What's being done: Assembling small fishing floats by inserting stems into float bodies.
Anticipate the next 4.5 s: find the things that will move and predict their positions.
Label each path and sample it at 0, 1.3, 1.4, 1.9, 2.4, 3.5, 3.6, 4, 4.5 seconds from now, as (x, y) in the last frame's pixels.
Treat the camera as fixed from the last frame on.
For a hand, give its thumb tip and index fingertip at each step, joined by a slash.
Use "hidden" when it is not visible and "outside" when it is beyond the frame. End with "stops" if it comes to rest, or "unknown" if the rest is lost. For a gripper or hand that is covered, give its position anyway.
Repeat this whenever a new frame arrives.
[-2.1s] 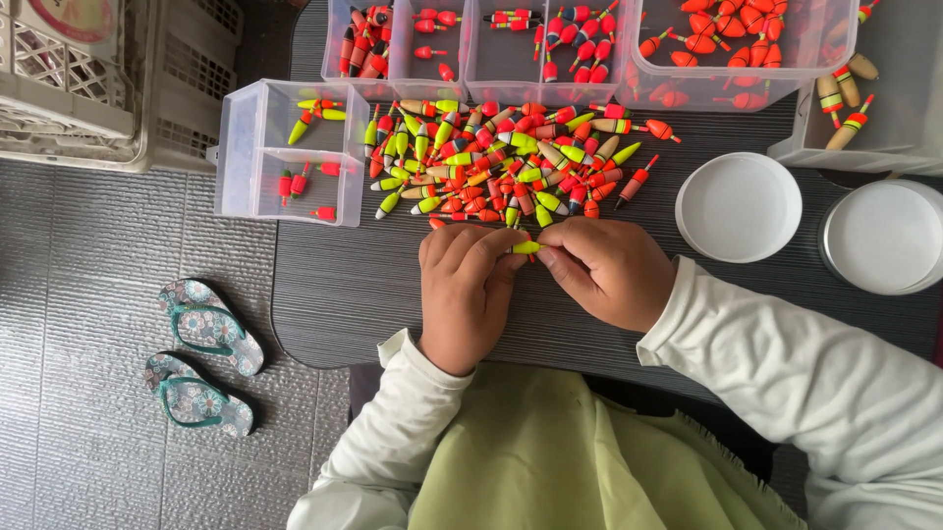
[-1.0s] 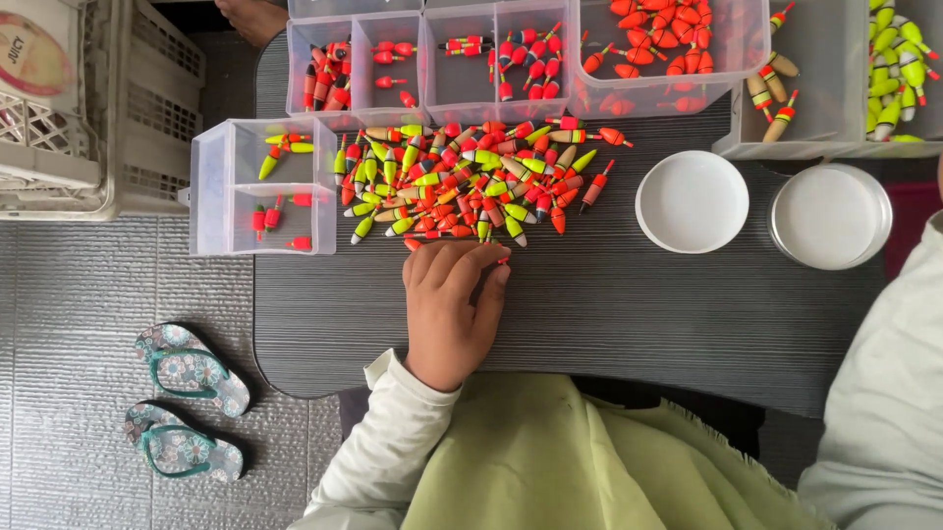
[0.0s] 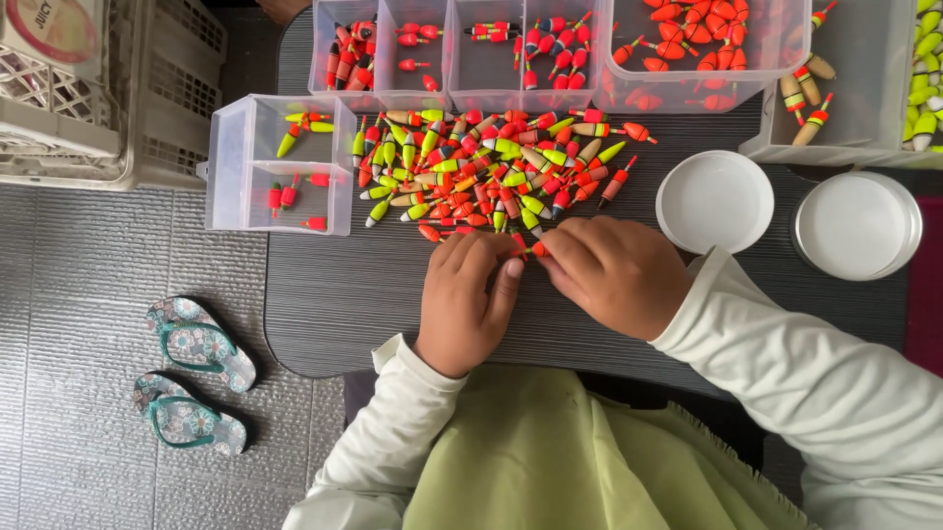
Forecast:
right hand: (547, 247)/(544, 229) (537, 262)/(538, 242) (536, 264)/(535, 246) (535, 265)/(534, 243) (537, 266)/(536, 241) (537, 268)/(540, 242) (538, 265)/(538, 243) (534, 275)/(539, 241) (537, 271)/(542, 248)

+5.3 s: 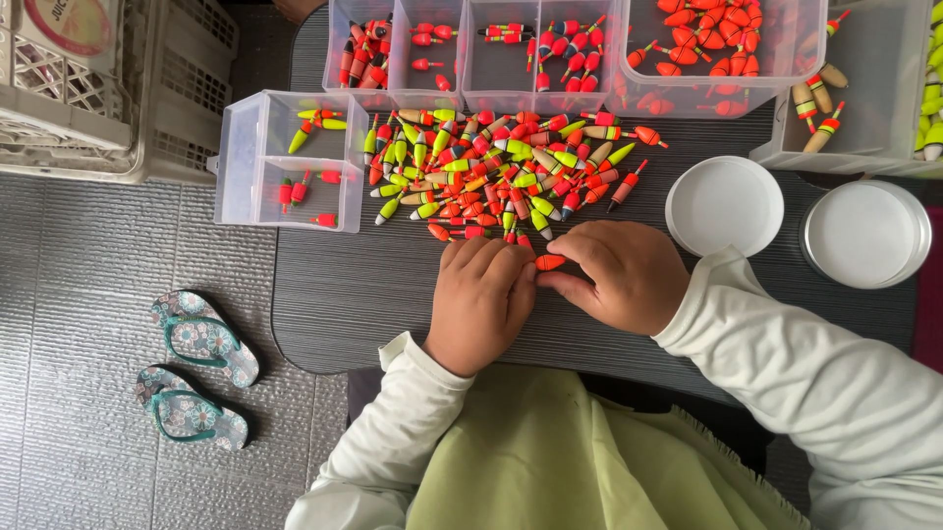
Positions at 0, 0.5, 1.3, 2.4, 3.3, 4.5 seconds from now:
long red and brown fishing float: (625, 187) (625, 187) (625, 187) (537, 255) (539, 254) (529, 249)
left hand: (534, 264)/(532, 259) (537, 267)/(535, 262) (530, 263)/(534, 236) (530, 260)/(526, 247) stops
right hand: (544, 275)/(548, 244) (545, 277)/(552, 251) (730, 97)/(740, 66) (559, 254)/(559, 245) (566, 261)/(566, 255) (559, 239)/(554, 251)

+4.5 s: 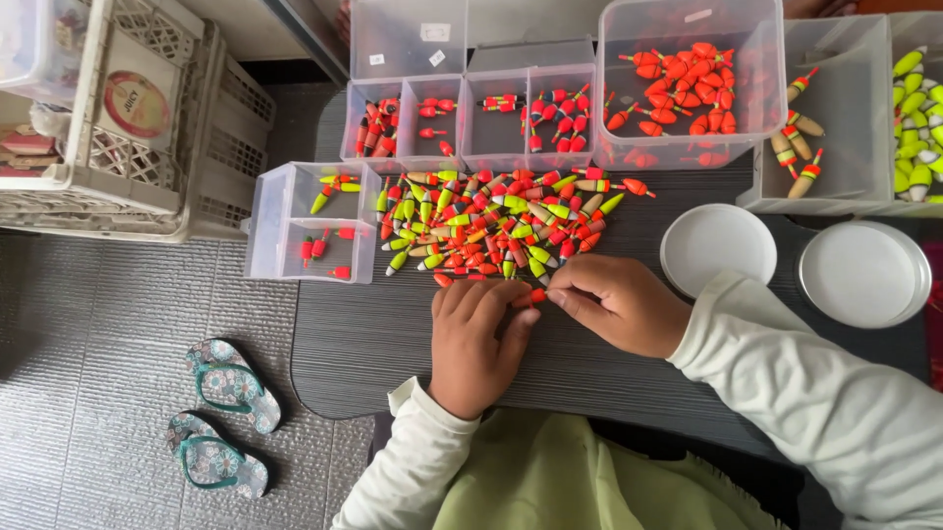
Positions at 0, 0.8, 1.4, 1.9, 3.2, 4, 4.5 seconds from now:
long red and brown fishing float: (532, 297) (535, 294) (530, 297) (532, 296) (528, 303) (650, 157) hidden
left hand: (536, 305)/(529, 294) (523, 295)/(525, 285) (529, 304)/(524, 287) (529, 303)/(523, 291) (513, 300)/(513, 289) (518, 298)/(509, 281) (524, 310)/(516, 291)
right hand: (560, 288)/(556, 299) (561, 284)/(551, 294) (558, 286)/(551, 296) (560, 293)/(549, 290) (553, 301)/(549, 313) (682, 170)/(677, 162) (428, 118)/(439, 106)

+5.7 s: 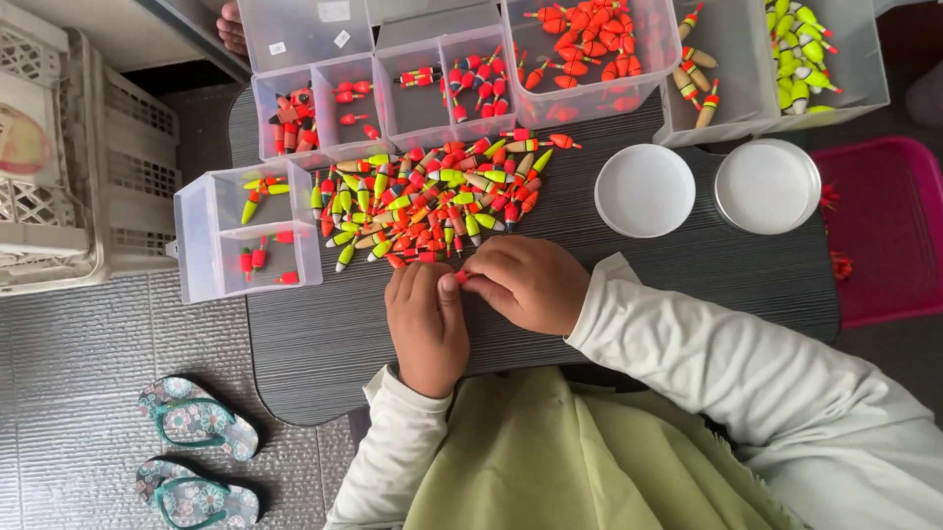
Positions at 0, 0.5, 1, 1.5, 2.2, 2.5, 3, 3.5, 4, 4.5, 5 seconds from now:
small red fishing float with dark tip: (461, 277) (459, 271) (461, 274) (458, 273) (463, 271) (458, 272) (457, 269) (455, 267) (266, 285) stops
small red fishing float: (424, 260) (424, 260) (424, 260) (424, 260) (424, 260) (424, 260) (424, 260) (424, 260) (424, 260) (424, 260) (440, 272)
left hand: (447, 271)/(461, 283) (466, 271)/(456, 265) (472, 273)/(461, 268) (465, 270)/(459, 268) (476, 273)/(464, 265) (454, 272)/(457, 270) (463, 270)/(455, 259) (458, 266)/(457, 255) (262, 269)/(227, 252) (433, 275)/(414, 252) (431, 278)/(435, 275)
right hand: (470, 286)/(463, 270) (481, 267)/(474, 270) (483, 267)/(478, 275) (483, 264)/(477, 274) (481, 264)/(471, 269) (482, 262)/(470, 269) (483, 257)/(479, 269) (481, 255)/(477, 264) (454, 271)/(467, 240) (455, 256)/(461, 241) (455, 268)/(448, 261)

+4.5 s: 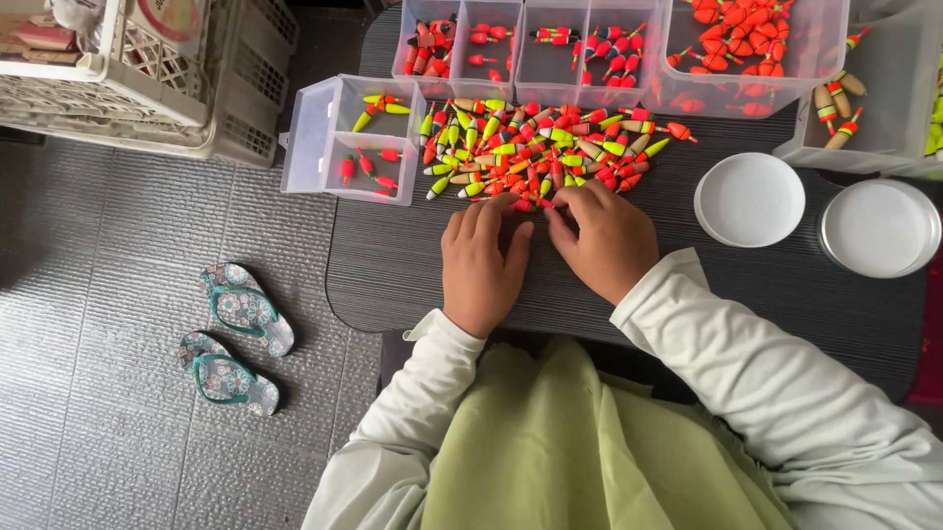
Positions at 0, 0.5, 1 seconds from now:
small red fishing float: (525, 206) (536, 223) (537, 224)
left hand: (527, 225)/(516, 198) (527, 225)/(530, 225) (528, 224)/(529, 225)

